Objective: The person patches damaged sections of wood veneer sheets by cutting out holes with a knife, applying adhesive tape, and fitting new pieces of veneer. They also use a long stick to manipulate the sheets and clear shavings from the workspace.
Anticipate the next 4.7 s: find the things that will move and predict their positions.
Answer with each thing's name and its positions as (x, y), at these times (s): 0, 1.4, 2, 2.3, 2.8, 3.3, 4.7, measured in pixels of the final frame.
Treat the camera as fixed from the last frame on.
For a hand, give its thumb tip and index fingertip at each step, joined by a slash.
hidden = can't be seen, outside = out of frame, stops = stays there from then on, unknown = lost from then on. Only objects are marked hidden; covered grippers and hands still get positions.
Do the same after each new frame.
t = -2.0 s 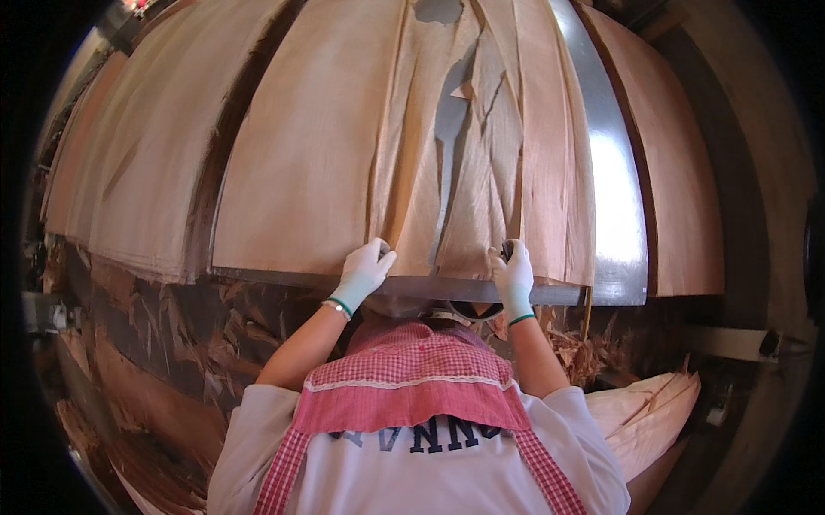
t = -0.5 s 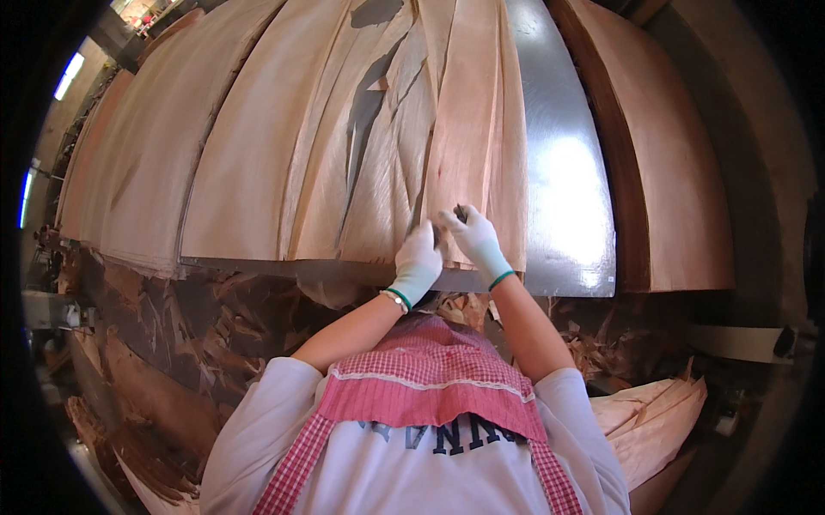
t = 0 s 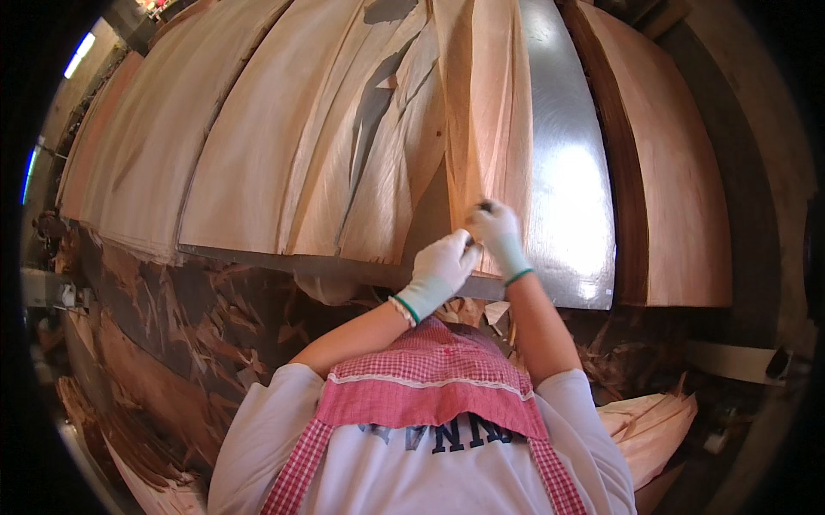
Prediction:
large torn veneer sheet: (374, 129) (398, 95) (348, 136) (330, 117) (344, 104) (376, 175) (376, 175)
black knife: (485, 207) (563, 232) (528, 230) (395, 254) (354, 251) (504, 243) (452, 343)
long bamboo stick: hidden (489, 110) (497, 93) (529, 195) stops
left hand: (474, 250)/(461, 251) (475, 264)/(470, 272) (299, 240)/(294, 232) (232, 237)/(216, 238) (220, 234)/(200, 237) (226, 232)/(212, 222) (317, 317)/(313, 311)
right hand: (473, 209)/(476, 212) (552, 232)/(553, 228) (518, 229)/(519, 225) (375, 227)/(374, 236) (346, 238)/(344, 244) (486, 245)/(494, 242) (443, 344)/(451, 339)

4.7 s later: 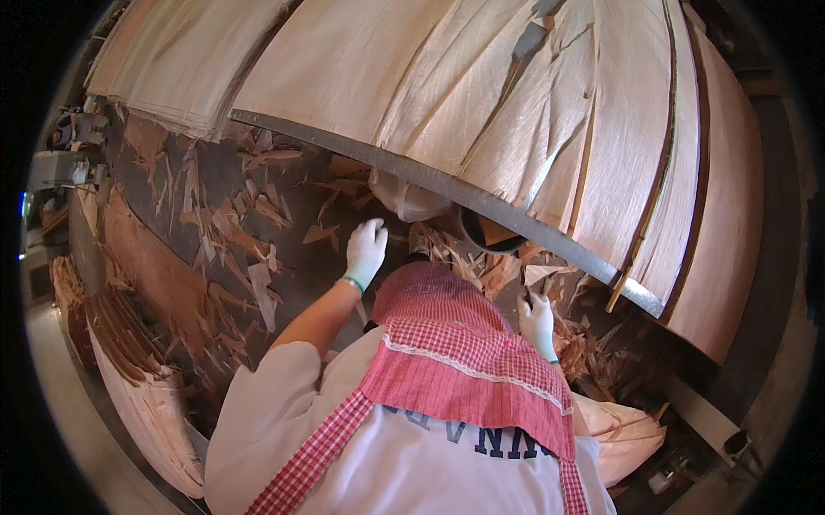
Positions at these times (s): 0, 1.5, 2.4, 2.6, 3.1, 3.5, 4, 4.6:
black knife: (527, 297) (487, 264) (550, 308) (581, 310) (509, 250) (447, 230) (586, 242) (585, 195)
white tape strip: hidden (472, 244) (516, 278) (526, 271) (454, 220) (269, 180) (571, 213) (564, 169)
left hand: (387, 229)/(382, 221) (465, 258)/(472, 230) (485, 244)/(484, 246) (485, 230)/(480, 224) (426, 216)/(417, 220) (345, 200)/(341, 199) (555, 182)/(548, 170) (543, 184)/(541, 139)
right hand: (520, 297)/(526, 294) (477, 271)/(482, 261) (547, 308)/(548, 304) (574, 301)/(576, 297) (499, 243)/(503, 238) (447, 232)/(446, 217) (578, 235)/(574, 233) (572, 174)/(569, 179)

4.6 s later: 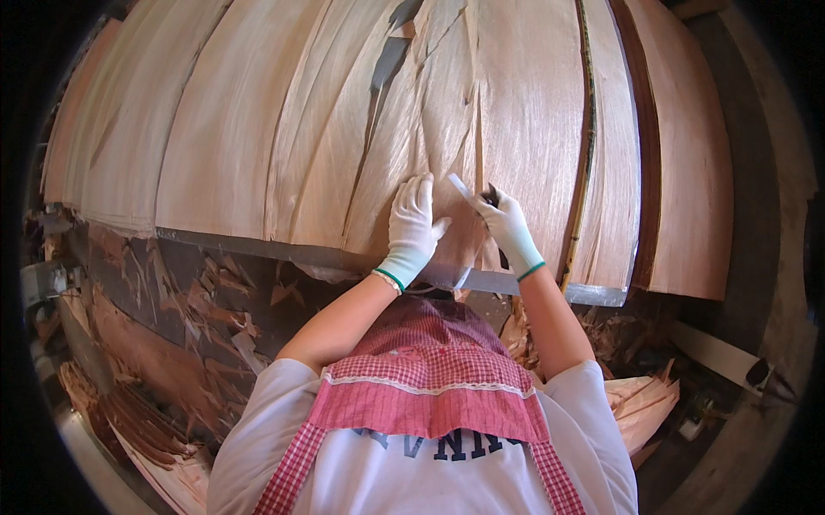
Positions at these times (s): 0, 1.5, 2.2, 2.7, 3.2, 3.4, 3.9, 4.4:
large torn veneer sheet: (393, 109) (368, 97) stops
black knife: (496, 216) (443, 225) (410, 236) (372, 201) (429, 185) (423, 193) (412, 108) (452, 128)
white tape strip: (467, 196) (447, 272) (400, 274) (392, 266) (396, 256) (393, 256) (410, 212) (419, 207)
left hand: (446, 219)/(428, 175) (431, 255)/(429, 219) (358, 251)/(329, 222) (367, 241)/(347, 208) (372, 199)/(361, 177) (386, 151)/(369, 127) (391, 153)/(381, 128) (367, 139)/(370, 125)
right hand: (475, 199)/(475, 203) (438, 228)/(443, 221) (376, 225)/(389, 230) (363, 211)/(380, 204) (398, 160)/(403, 165) (393, 164)/(399, 169) (392, 117)/(405, 123) (418, 127)/(425, 131)

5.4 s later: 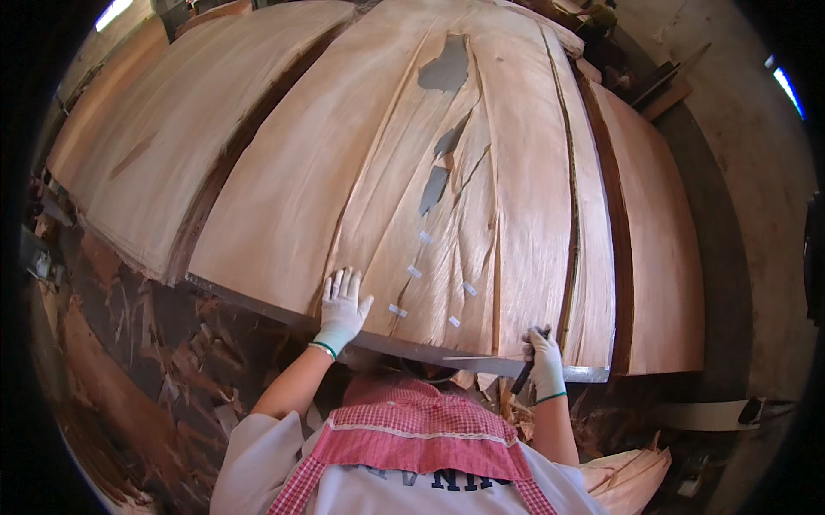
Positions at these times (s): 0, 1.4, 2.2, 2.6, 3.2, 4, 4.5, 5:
large torn veneer sheet: (425, 180) (425, 180) (425, 180) (425, 180) (425, 180) (425, 180) (425, 180) (435, 134)
black knife: (528, 363) (621, 429) (648, 429) (668, 355) (670, 251) (635, 146) (600, 113) (539, 94)
white tape strip: (483, 358) (587, 423) (626, 437) hidden hidden (640, 160) (602, 123) (530, 101)
left hand: (367, 296)/(354, 269) (502, 354)/(505, 331) (555, 314)/(552, 289) (603, 312)/(602, 294) (670, 251)/(667, 248) (595, 168)/(586, 169) (506, 156)/(497, 156) (493, 103)/(485, 97)
right hand: (534, 327)/(531, 331) (619, 419)/(614, 425) (649, 420)/(643, 424) (666, 353)/(664, 353) (669, 253)/(666, 249) (631, 147)/(631, 149) (591, 114)/(591, 117) (525, 94)/(527, 99)

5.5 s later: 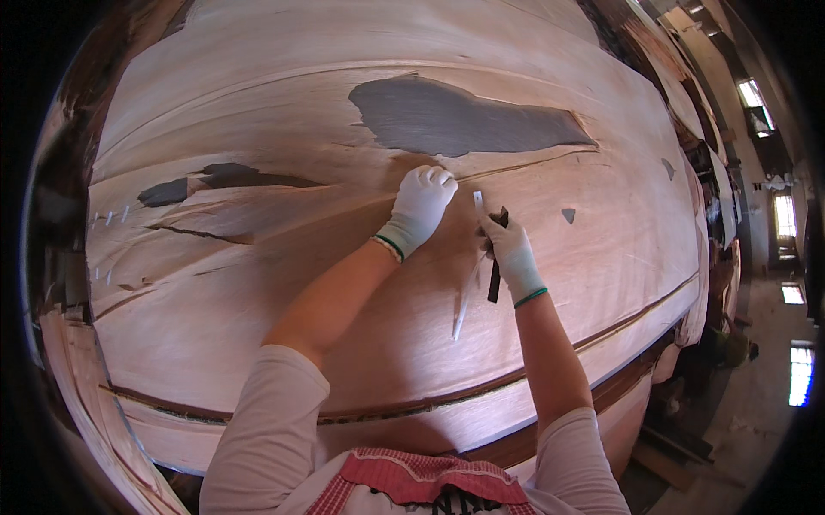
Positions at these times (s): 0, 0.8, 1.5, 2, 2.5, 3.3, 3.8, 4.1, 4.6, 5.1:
large torn veneer sheet: (380, 174) (374, 174) (331, 172) (329, 165) (336, 162) (364, 155) stops
black knife: (498, 255) (496, 187) (377, 233) (379, 234) (379, 234) (349, 193) (376, 181) (443, 229) (461, 234) (515, 462)
white tape strip: (469, 283) (489, 257) (354, 226) (348, 209) (348, 207) (338, 205) (370, 228) (417, 241) (460, 267) (499, 472)
left hand: (446, 190)/(452, 185) (455, 195)/(465, 177) (298, 200)/(291, 185) (278, 188)/(272, 174) (271, 181)/(274, 168) (296, 187)/(300, 164) (321, 185)/(301, 160) (391, 207)/(400, 183) (428, 207)/(439, 184) (407, 250)/(415, 223)
right hand: (482, 212)/(480, 225) (487, 186)/(494, 184) (338, 196)/(353, 209) (341, 198)/(357, 210) (344, 199)/(357, 213) (317, 166)/(326, 175) (367, 191)/(377, 191) (415, 194)/(421, 202) (442, 202)/(451, 198) (503, 473)/(506, 473)

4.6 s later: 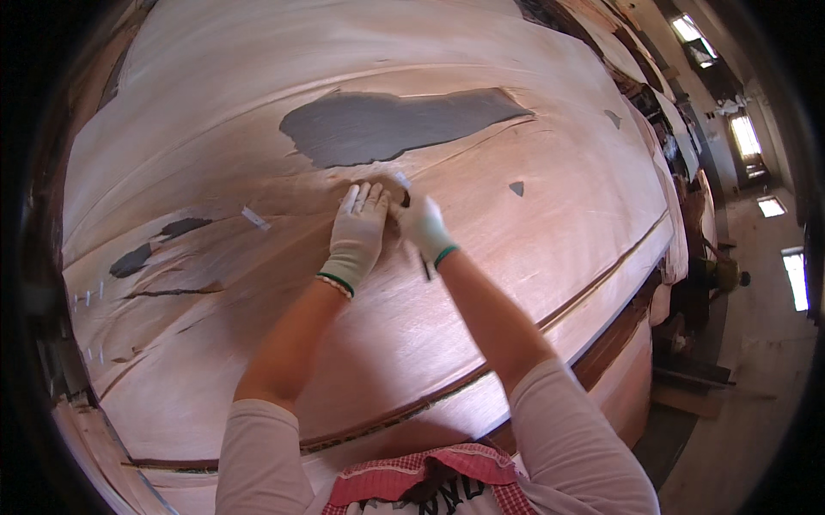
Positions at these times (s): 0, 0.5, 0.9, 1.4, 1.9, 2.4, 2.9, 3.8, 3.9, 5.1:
black knife: (416, 232) (528, 438) (530, 463) (576, 361) (573, 309) (546, 296) (566, 297) (636, 353) (642, 354) (653, 177)
white tape strip: (423, 264) (515, 451) hidden hidden hidden hidden hidden hidden hidden hidden
tapered veneer scrap: hidden hidden hidden (583, 279) (583, 279) (583, 279) (582, 278) (651, 329) (657, 332) (595, 167)
left hand: (378, 215)/(384, 190) (365, 260)/(367, 233) (537, 280)/(546, 259) (628, 275)/(633, 265) (629, 261)/(634, 251) (632, 255)/(633, 237) (634, 265)/(637, 248) (630, 265)/(637, 257) (631, 265)/(638, 257) (590, 187)/(571, 181)
right hand: (390, 206)/(399, 200) (520, 451)/(523, 450) (526, 474)/(524, 464) (575, 358)/(571, 358) (572, 305)/(570, 305) (553, 289)/(551, 286) (571, 293)/(569, 290) (633, 346)/(633, 343) (638, 348)/(638, 344) (648, 183)/(649, 179)

